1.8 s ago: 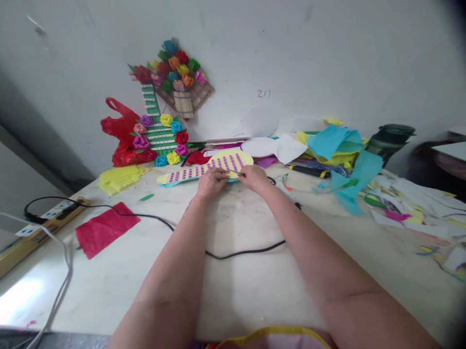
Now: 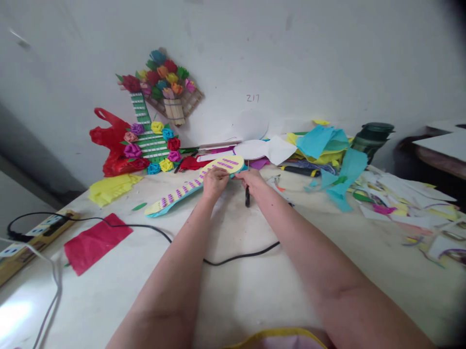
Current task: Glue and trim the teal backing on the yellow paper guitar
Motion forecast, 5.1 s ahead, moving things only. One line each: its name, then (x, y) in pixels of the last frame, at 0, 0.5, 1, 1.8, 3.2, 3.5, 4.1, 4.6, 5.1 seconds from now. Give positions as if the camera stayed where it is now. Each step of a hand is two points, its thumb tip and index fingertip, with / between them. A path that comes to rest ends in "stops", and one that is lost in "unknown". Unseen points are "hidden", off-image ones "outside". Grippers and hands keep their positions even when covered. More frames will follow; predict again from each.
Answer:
black-handled scissors: (247, 192) (247, 192) (248, 193) hidden (269, 183) stops

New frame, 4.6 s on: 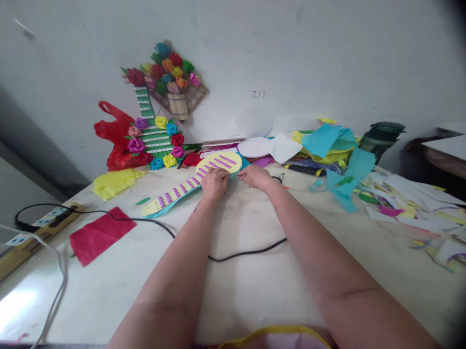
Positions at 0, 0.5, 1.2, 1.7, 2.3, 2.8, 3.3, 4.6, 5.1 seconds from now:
black-handled scissors: (274, 179) (272, 180) (272, 181) (272, 181) (241, 193) (236, 192) stops
right hand: (241, 178)/(237, 178) (240, 178)/(239, 178) (241, 180)/(237, 177) (238, 187)/(235, 188) (230, 176)/(231, 177) (233, 177)/(233, 175) (235, 174)/(235, 173) (233, 179)/(232, 181) (231, 180)/(233, 182)

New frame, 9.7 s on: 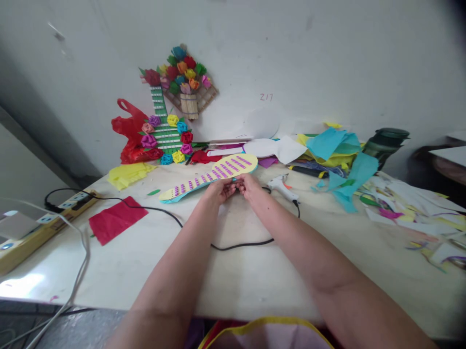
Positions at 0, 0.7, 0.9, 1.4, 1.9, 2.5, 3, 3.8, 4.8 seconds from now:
yellow paper guitar with teal backing: (212, 175) (211, 175) (211, 173) (210, 173) (207, 175) (207, 174) (206, 174) (202, 175) (200, 178)
white hot glue gun: (280, 183) (280, 183) (280, 183) (280, 183) (280, 183) (280, 183) (280, 183) (282, 183) (248, 161)
right hand: (237, 178)/(238, 177) (236, 175)/(231, 181) (240, 175)/(234, 182) (237, 176)/(236, 179) (234, 179)/(234, 180) (236, 177)/(237, 177) (258, 179)/(261, 174) (280, 189)/(285, 181) (241, 177)/(247, 176)

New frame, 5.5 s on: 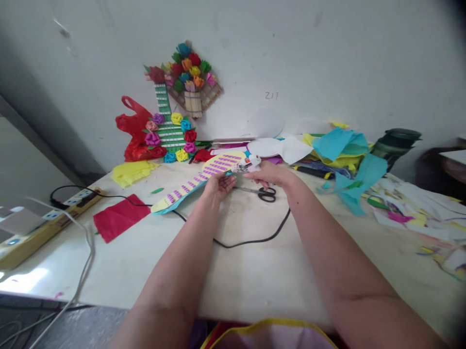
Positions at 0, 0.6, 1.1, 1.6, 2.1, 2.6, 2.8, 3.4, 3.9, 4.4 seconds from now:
white hot glue gun: (252, 163) (253, 163) (251, 163) (256, 160) (258, 160) (267, 153) (272, 147) (268, 150) (271, 145) (271, 149)
left hand: (225, 175)/(228, 172) (225, 175)/(228, 172) (225, 175)/(228, 172) (224, 175)/(228, 172) (224, 175)/(227, 172) (223, 174)/(228, 174) (227, 175)/(234, 176) (268, 177)/(261, 172) (270, 166)/(265, 170) (269, 169)/(266, 174)
right hand: (244, 177)/(254, 179) (244, 175)/(249, 176) (241, 175)/(248, 175) (245, 173)/(251, 173) (246, 173)/(256, 172) (256, 160)/(261, 167) (257, 153)/(260, 162) (254, 150)/(249, 156) (275, 161)/(270, 160) (298, 163)/(299, 167)

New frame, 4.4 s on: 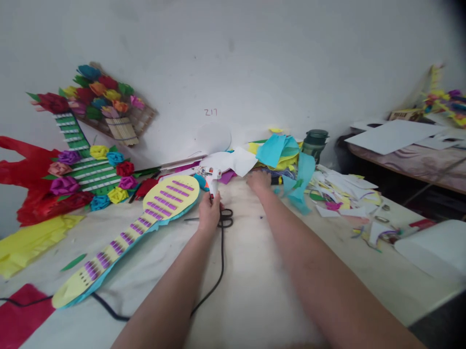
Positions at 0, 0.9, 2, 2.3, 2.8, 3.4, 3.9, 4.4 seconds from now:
white hot glue gun: (211, 175) (207, 176) (196, 181) stops
long translucent glue stick: hidden hidden (239, 157) (247, 155) (245, 162) (238, 168) stops
black and yellow utility knife: (274, 179) (274, 184) (267, 190) stops
left hand: (219, 193)/(219, 198) (215, 194)/(215, 199) (212, 194)/(208, 199) (212, 195)/(208, 198) (211, 194)/(204, 202) stops
right hand: (249, 175)/(253, 177) (235, 193)/(237, 192) (225, 158)/(224, 164) (222, 162)/(221, 166) (220, 165)/(219, 168) (216, 165)/(213, 171) (214, 164)/(215, 173) (212, 168)/(214, 171)

